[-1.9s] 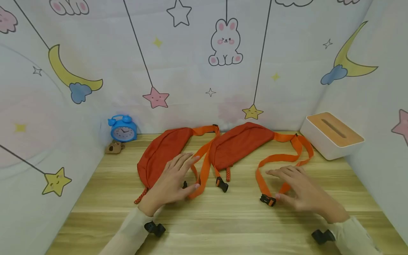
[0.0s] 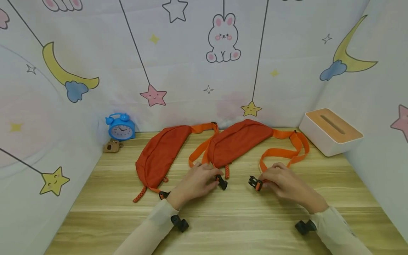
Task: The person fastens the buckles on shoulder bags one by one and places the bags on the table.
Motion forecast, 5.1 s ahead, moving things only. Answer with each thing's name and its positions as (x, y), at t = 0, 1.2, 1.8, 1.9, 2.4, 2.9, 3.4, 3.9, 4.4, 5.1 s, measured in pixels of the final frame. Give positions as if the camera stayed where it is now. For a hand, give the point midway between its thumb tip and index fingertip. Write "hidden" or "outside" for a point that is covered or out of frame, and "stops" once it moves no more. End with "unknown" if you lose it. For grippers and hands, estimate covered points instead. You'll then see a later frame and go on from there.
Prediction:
left hand: (217, 178) (220, 172) (219, 170) stops
right hand: (256, 183) (248, 178) (241, 176) (241, 176) (236, 175) (235, 173) stops

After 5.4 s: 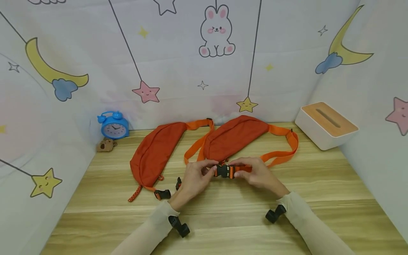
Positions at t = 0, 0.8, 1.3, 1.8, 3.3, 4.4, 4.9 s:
left hand: (214, 164) (215, 166) (215, 166) (216, 168) (217, 177) (190, 172) (166, 174)
right hand: (227, 169) (226, 169) (226, 170) (226, 172) (225, 185) (211, 172) (196, 175)

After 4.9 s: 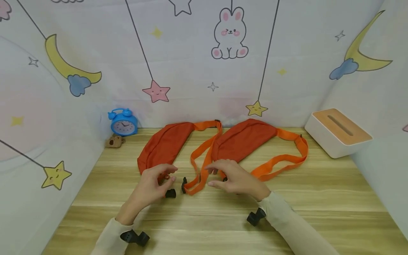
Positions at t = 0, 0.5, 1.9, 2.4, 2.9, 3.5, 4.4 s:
left hand: (174, 173) (161, 181) (164, 192) stops
right hand: (203, 176) (188, 181) (181, 187) (183, 184) (182, 187) (181, 187) (178, 186)

